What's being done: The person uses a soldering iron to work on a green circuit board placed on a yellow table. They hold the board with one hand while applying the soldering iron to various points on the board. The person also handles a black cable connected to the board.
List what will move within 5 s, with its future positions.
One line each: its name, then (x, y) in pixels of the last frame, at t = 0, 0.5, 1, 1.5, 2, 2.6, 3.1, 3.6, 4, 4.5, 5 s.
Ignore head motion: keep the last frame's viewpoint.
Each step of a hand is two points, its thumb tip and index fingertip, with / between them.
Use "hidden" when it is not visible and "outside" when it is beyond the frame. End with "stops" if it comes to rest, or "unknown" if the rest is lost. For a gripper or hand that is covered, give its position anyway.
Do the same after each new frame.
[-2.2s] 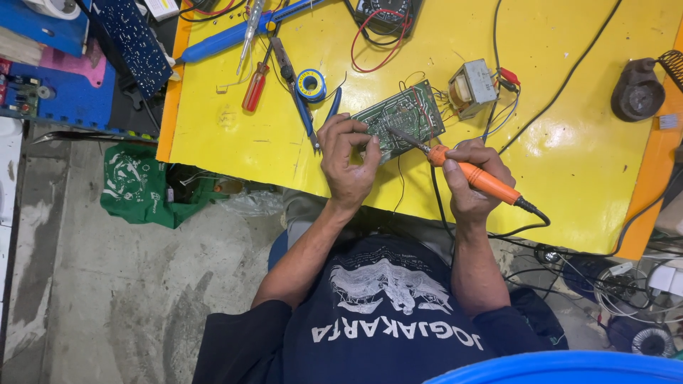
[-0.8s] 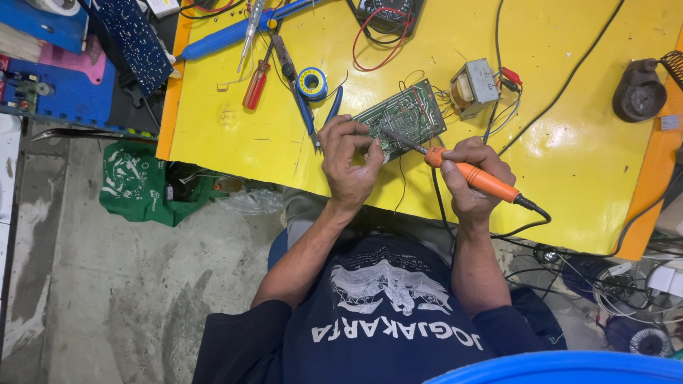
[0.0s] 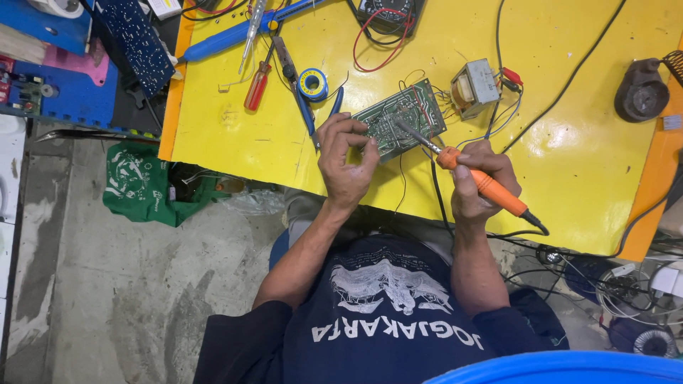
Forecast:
orange soldering iron: (470, 174) (430, 142) (427, 144) (442, 142) (445, 145) (441, 143) (439, 140) (435, 146) (413, 145) (418, 142) (467, 182)
left hand: (372, 138)/(369, 146) (373, 127)/(368, 132) (375, 120)/(371, 125) (372, 126)/(368, 129) (380, 141)/(374, 145) (369, 127)/(364, 130) (367, 124)/(363, 128) (371, 137)/(365, 139) (377, 152)/(372, 152) (377, 151)/(371, 150) (375, 143)/(367, 149)
right hand: (459, 165)/(462, 159) (405, 156)/(420, 140) (404, 158)/(417, 141) (414, 157)/(433, 138) (416, 162)/(438, 142) (415, 159)/(433, 139) (411, 157)/(431, 137) (409, 161)/(427, 143) (389, 160)/(406, 144) (394, 156)/(411, 141) (463, 177)/(464, 173)

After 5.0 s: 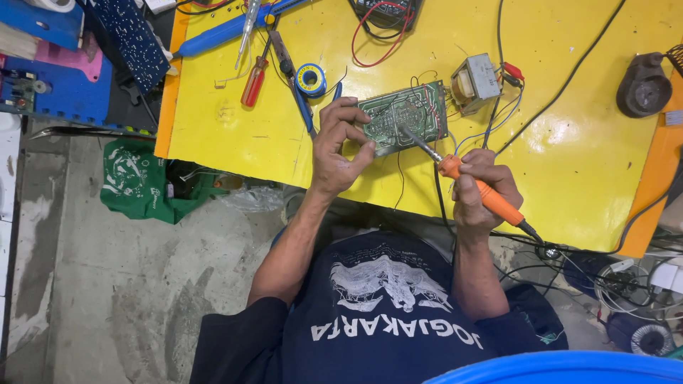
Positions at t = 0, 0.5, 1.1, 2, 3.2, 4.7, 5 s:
orange soldering iron: (467, 179) (460, 182) (457, 181) (459, 181) (462, 180) (446, 156) (406, 151)
green circuit board: (400, 118) (402, 119) (400, 119) (400, 120) (400, 120) (389, 110) (389, 110)
left hand: (375, 140)/(367, 146) (374, 141)/(366, 147) (374, 142)/(366, 148) (374, 143)/(366, 149) (373, 144)/(366, 150) (368, 157)/(366, 160) (377, 168)/(376, 168)
right hand: (464, 174)/(464, 170) (457, 173)/(455, 173) (454, 169)/(452, 171) (458, 171)/(454, 171) (459, 171)/(456, 171) (417, 178)/(438, 157) (383, 165)/(395, 155)

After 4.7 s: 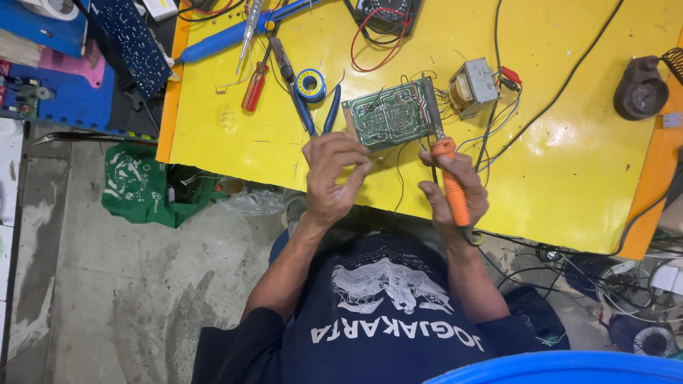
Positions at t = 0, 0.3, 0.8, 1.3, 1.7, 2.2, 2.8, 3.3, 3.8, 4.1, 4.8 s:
orange soldering iron: (446, 160) (408, 156) (426, 134) (424, 141) (426, 145) (430, 143) (501, 167) outside outside outside outside
left hand: (369, 162)/(367, 165) (378, 172)/(377, 172) (356, 148)/(356, 144) (362, 135)/(359, 134) (370, 135)/(368, 139) (370, 136)/(367, 140) (365, 132)/(363, 133) (361, 134)/(358, 134) (363, 137)/(361, 137) (356, 140)/(353, 135) (462, 242)/(472, 224)
right hand: (418, 182)/(438, 161) (383, 169)/(395, 159) (398, 147)/(412, 134) (401, 154)/(413, 141) (404, 158)/(416, 145) (408, 155)/(423, 141) (480, 192)/(508, 171) outside outside (611, 166)/(616, 160) (519, 216)/(518, 224)

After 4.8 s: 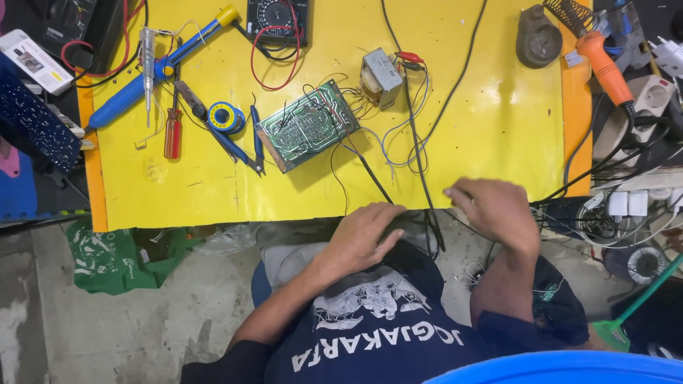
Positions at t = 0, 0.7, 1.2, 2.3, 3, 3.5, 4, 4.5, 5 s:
black power cable with plug: (413, 130) (506, 138) (520, 135) (489, 138) (472, 134) (472, 142) (482, 117) (516, 113) (515, 98)
thin blue and grey wires with alligator clips: (416, 114) (416, 114) (416, 114) (447, 106) (447, 111) (445, 134) (436, 122) stops
left hand: (399, 233)/(405, 212) (396, 219)/(398, 196) (454, 241)/(452, 234) (449, 126)/(454, 124) (436, 124)/(447, 119) (450, 114)/(449, 120) (462, 36)/(463, 38) (449, 175)/(469, 144) (442, 181)/(449, 180)
right hand: (447, 191)/(453, 198) (495, 155)/(482, 168) (529, 148)/(512, 151) (481, 171)/(462, 160) (459, 164)/(452, 149) (486, 148)/(476, 137) (438, 161)/(437, 157) (477, 140)/(467, 143) (489, 117)/(480, 126)

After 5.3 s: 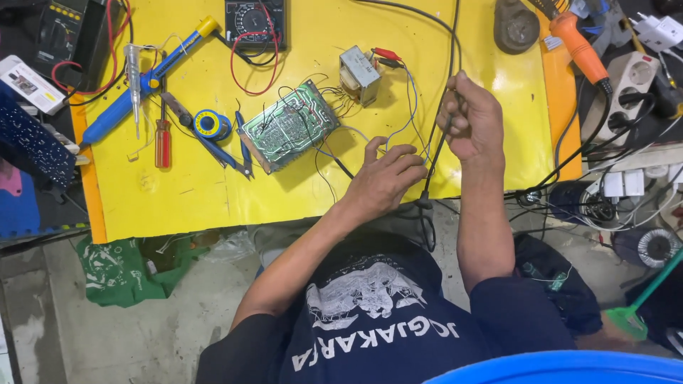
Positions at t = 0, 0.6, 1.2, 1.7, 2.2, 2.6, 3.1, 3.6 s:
black power cable with plug: (459, 69) (441, 83) (447, 87) (441, 90) (450, 90) (458, 84) (474, 66) (471, 70)
thin blue and grey wires with alligator clips: (413, 115) (413, 115) (407, 110) (405, 114) (405, 120) (398, 116) (405, 116) (400, 112)
left hand: (419, 175)/(425, 173) (419, 175)/(418, 173) (421, 188)/(420, 184) (424, 206)/(417, 183) (424, 206)/(415, 192) (415, 186)/(411, 179) (405, 177)/(401, 178) (400, 175)/(395, 173)
right hand: (461, 75)/(450, 85) (431, 104)/(426, 97) (422, 147)/(423, 149) (429, 140)/(426, 148) (423, 158)/(423, 156) (417, 152)/(418, 151) (457, 121)/(445, 124) (439, 120)/(436, 125)

